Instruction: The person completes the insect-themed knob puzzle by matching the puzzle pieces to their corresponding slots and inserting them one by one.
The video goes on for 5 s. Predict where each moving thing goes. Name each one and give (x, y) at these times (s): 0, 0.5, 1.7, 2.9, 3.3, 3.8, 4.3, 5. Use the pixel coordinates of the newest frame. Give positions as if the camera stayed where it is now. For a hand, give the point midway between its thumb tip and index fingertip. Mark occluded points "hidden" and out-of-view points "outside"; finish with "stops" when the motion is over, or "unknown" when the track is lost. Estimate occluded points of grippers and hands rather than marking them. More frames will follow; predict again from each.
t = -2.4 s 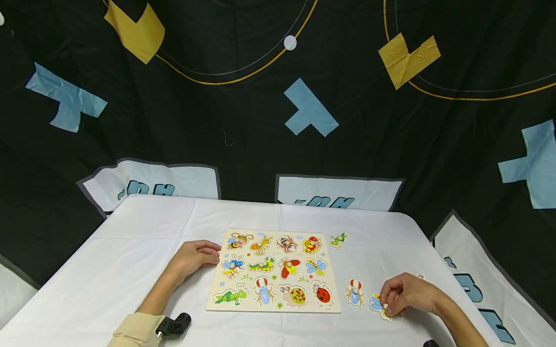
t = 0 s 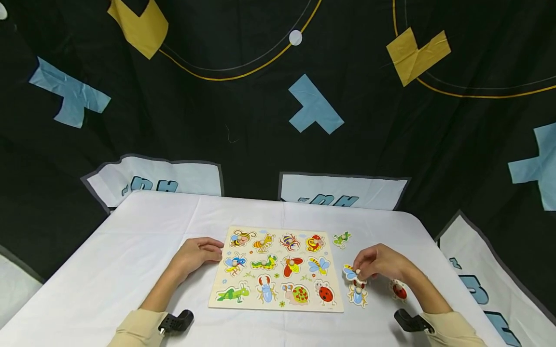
blue and yellow dragonfly puzzle piece: (353, 276) (350, 271) (329, 265) (319, 266) stops
right hand: (348, 272) (345, 268) (326, 263) (314, 264) stops

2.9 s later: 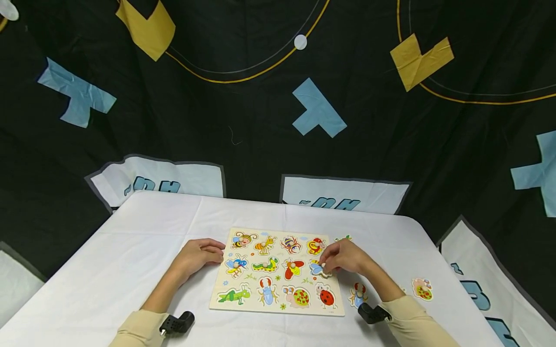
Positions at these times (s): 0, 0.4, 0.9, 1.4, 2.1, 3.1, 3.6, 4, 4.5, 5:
right hand: (315, 266) (314, 266) (314, 267) (313, 268) (313, 269) (316, 253) (326, 237) (335, 231) (338, 233) (338, 237)

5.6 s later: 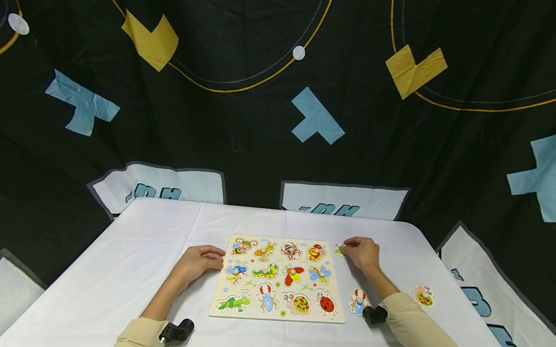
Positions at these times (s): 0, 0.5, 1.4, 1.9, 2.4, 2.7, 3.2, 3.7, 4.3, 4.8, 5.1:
green grasshopper puzzle piece: (340, 251) (340, 250) (340, 250) (340, 249) (340, 249) (339, 247) (329, 246) (316, 249) (295, 254) (282, 261) (273, 266)
right hand: (336, 244) (336, 245) (336, 244) (335, 243) (335, 244) (333, 242) (322, 240) (310, 244) (292, 252) (278, 259) (271, 263)

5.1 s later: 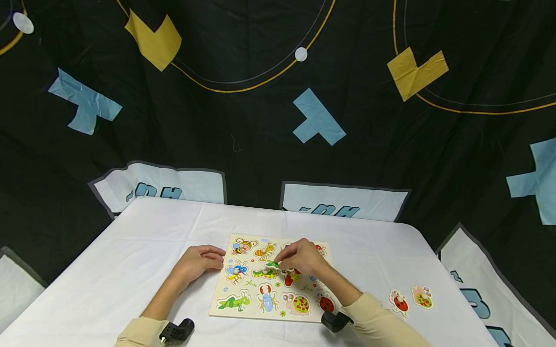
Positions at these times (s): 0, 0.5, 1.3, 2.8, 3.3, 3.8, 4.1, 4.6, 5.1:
green grasshopper puzzle piece: (274, 266) (256, 275) (232, 292) (228, 303) (229, 304) (233, 302) stops
right hand: (271, 263) (255, 272) (232, 286) (225, 298) (226, 300) (226, 298) (232, 293) (251, 280) (266, 273)

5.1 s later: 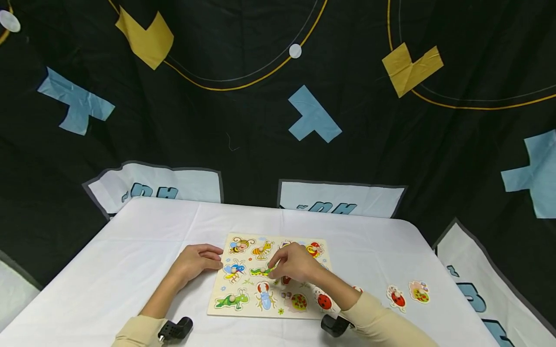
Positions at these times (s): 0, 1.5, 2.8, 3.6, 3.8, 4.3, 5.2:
blue and red stag beetle puzzle piece: (358, 290) (358, 290) (358, 290) (356, 303) (356, 303) (354, 300) (343, 289)
right hand: (264, 272) (323, 265) (345, 293) (347, 296) (347, 296) (345, 294) (333, 285)

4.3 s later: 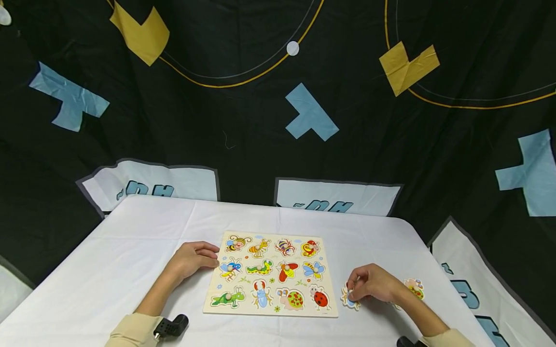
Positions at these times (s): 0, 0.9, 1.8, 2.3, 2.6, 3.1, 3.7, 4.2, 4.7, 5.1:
blue and red stag beetle puzzle piece: (350, 298) (340, 287) (310, 281) (292, 284) (284, 287) (274, 292) (264, 295) stops
right hand: (341, 291) (329, 283) (302, 278) (286, 280) (277, 283) (265, 287) (257, 292) stops

